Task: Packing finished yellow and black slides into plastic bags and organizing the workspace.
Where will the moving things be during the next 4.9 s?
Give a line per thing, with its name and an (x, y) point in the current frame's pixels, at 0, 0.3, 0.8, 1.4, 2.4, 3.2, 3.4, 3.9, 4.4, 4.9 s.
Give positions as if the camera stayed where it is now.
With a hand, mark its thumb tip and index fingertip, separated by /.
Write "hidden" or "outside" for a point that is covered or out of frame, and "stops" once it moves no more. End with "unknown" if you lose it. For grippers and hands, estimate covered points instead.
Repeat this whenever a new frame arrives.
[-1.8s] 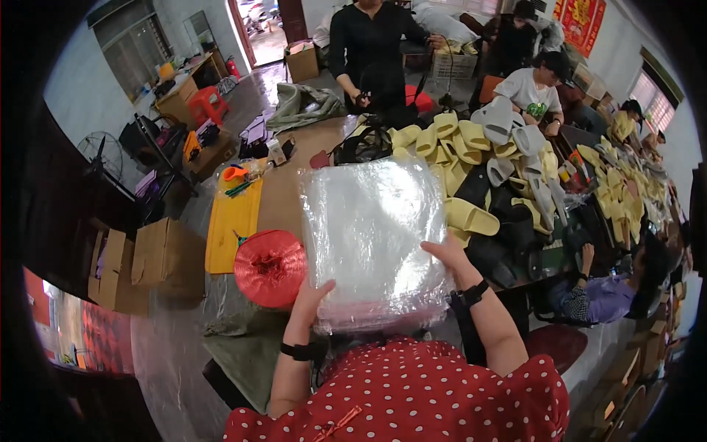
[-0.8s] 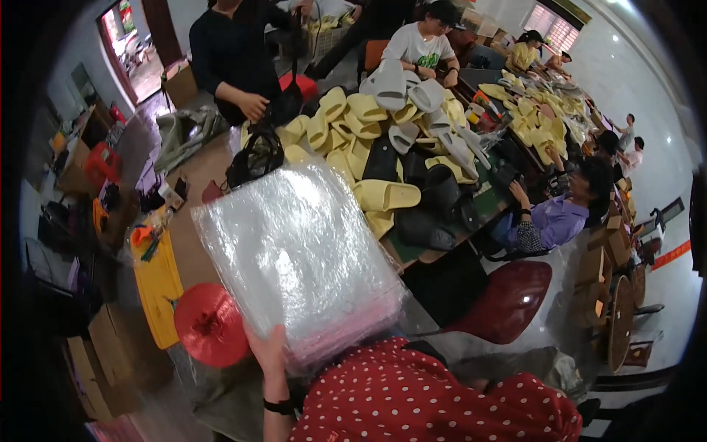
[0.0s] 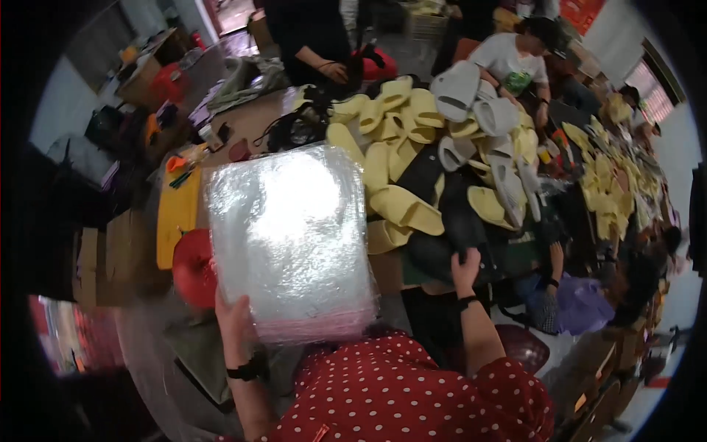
pair of black slides: (447, 250) (443, 251) (459, 254) (299, 258) (416, 337) (370, 342) (352, 342) (337, 327) (325, 293) (308, 236)
clear plastic bag: hidden hidden hidden hidden hidden (294, 242) (294, 242) (284, 247) (283, 255) (278, 253)
left hand: (246, 298)/(229, 277) (254, 296)/(224, 272) (304, 308)/(292, 269) (308, 321)/(299, 274) (306, 293)/(309, 267) (301, 279)/(302, 267) (291, 256)/(301, 256) (302, 312)/(303, 267) (309, 322)/(324, 301) (293, 332)/(312, 315)
right hand: (453, 256)/(465, 251) (450, 270)/(463, 255) (485, 265)/(496, 255) (311, 259)/(315, 221) (447, 325)/(450, 307) (395, 341)/(417, 320) (373, 341)/(385, 322) (355, 325)/(356, 321) (342, 298)/(344, 291) (320, 236)/(326, 231)

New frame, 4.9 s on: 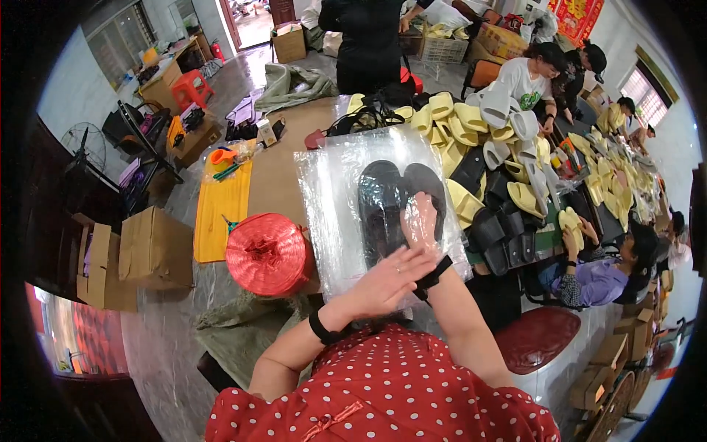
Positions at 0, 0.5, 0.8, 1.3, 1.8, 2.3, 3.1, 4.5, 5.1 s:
pair of black slides: (400, 210) (387, 203) (385, 208) (387, 209) (390, 213) (394, 211) (239, 310) hidden hidden
clear plastic bag: (392, 215) (387, 213) (387, 216) (385, 220) (386, 220) (395, 222) (248, 318) hidden hidden
pair of black slides: (499, 236) (499, 236) (499, 236) (499, 236) (499, 236) (499, 236) (499, 236) (490, 233) (493, 251)
left hand: (412, 285)/(433, 264) (395, 290)/(414, 274) (348, 258)/(336, 240) (335, 264)/(333, 253) (358, 266)/(339, 258) (387, 248)/(369, 243) (273, 342)/(271, 333) (380, 281)/(371, 248) (400, 276)/(374, 239)
right hand: (407, 212)/(413, 206) (387, 200)/(404, 186) (409, 292)/(412, 263) (435, 260)/(438, 245) (430, 249)/(428, 238) (427, 237)/(423, 225) (375, 278)/(364, 246) (491, 246)/(503, 240) (501, 257)/(504, 250)

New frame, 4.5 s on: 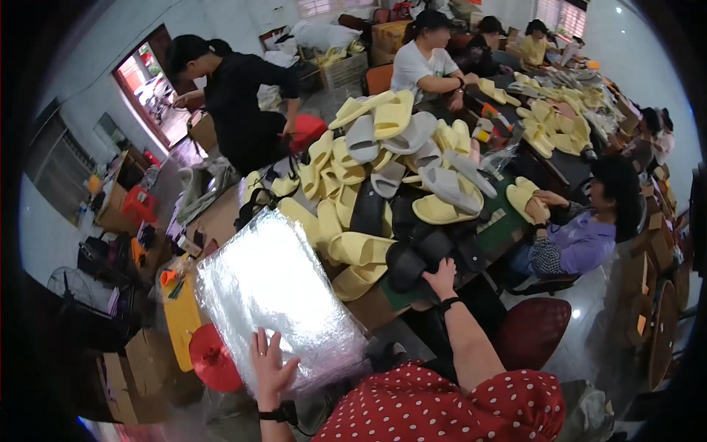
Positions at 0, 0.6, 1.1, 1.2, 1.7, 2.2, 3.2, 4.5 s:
pair of black slides: (422, 259) (429, 279) (407, 307) (401, 310) (374, 339) (370, 338) (344, 350) (306, 315)
left hand: (297, 363)/(277, 337) (309, 356)/(276, 328) (300, 345)/(290, 321) (295, 338)/(287, 316) (269, 322)/(281, 317) (314, 355)/(293, 323) (281, 335)/(285, 332) (300, 369)/(304, 355)
right hand: (427, 273)/(441, 259) (438, 283)/(441, 273) (427, 295)/(408, 284) (422, 305)/(406, 288) (381, 351)/(379, 330) (380, 347)/(379, 325) (360, 362)/(361, 355) (318, 320)/(322, 315)

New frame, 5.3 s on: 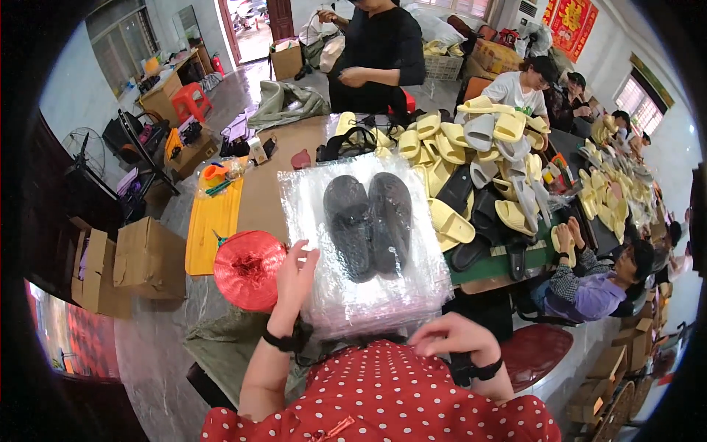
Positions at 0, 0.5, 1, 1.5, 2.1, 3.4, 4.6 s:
pair of black slides: (368, 225) (369, 224) (378, 224) (341, 220) (240, 346) hidden hidden
clear plastic bag: (367, 241) (370, 238) (377, 238) (354, 240) (241, 351) hidden hidden
dark red bottle: (300, 160) (300, 160) (300, 160) (300, 160) (300, 160) (305, 161) (256, 176)
left hand: (319, 252)/(312, 243) (357, 272)/(322, 251) (346, 267)/(355, 259) (364, 287)/(351, 266) (237, 366)/(244, 362) (310, 175)/(296, 150) (300, 173)/(291, 152)
right hand: (421, 342)/(413, 331) (392, 255)/(412, 242) (415, 247)/(419, 236) (403, 265)/(401, 243) (401, 260)/(401, 245) (394, 284)/(397, 267) (398, 283)/(403, 270)

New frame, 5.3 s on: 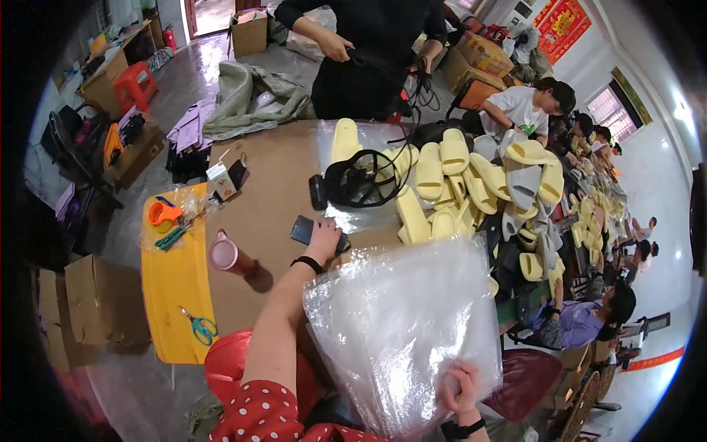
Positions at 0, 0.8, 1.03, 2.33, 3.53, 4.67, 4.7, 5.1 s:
pair of yellow slides: (489, 292) (489, 292) (489, 292) (483, 284) (438, 358) (416, 333) (416, 333) (466, 337)
black smartphone: (319, 235) (275, 270) hidden hidden (306, 360) stops
left hand: (332, 249)/(337, 233) (290, 267)/(298, 261) (300, 291)/(291, 282) (419, 401)/(410, 380) (438, 396)/(430, 373) (428, 387)/(412, 368) (429, 388)/(412, 368) (426, 401)/(423, 369)
right hand: (445, 386)/(450, 372) (448, 383)/(454, 368) (445, 381)/(451, 366) (483, 276)/(478, 278) (459, 305)/(454, 312) (411, 327)/(417, 309) (409, 326)/(416, 310) (466, 330)/(469, 325)

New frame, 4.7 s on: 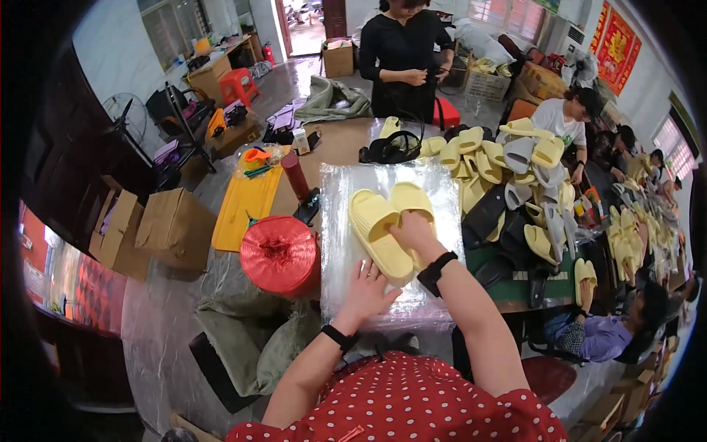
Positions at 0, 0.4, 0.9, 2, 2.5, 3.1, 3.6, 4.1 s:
pair of yellow slides: (393, 229) (429, 239) (490, 319) (461, 311) (476, 328) (434, 322) (410, 236) (407, 240)
clear plastic bag: hidden hidden (402, 231) (397, 239) (396, 242) (410, 250) (404, 250) (402, 251)
left hand: (398, 291)/(389, 267) (393, 307)/(395, 266) (393, 286)/(402, 262) (402, 275)/(402, 262) (398, 294)/(406, 272) (403, 297)/(423, 284) (383, 303)/(400, 295) (381, 262)/(347, 246)
right hand: (391, 225)/(402, 221) (435, 237)/(443, 241) (494, 322)/(497, 312) (470, 327)/(475, 324) (484, 343)/(488, 333) (429, 325)/(437, 324) (410, 239)/(423, 230) (434, 265)/(441, 250)

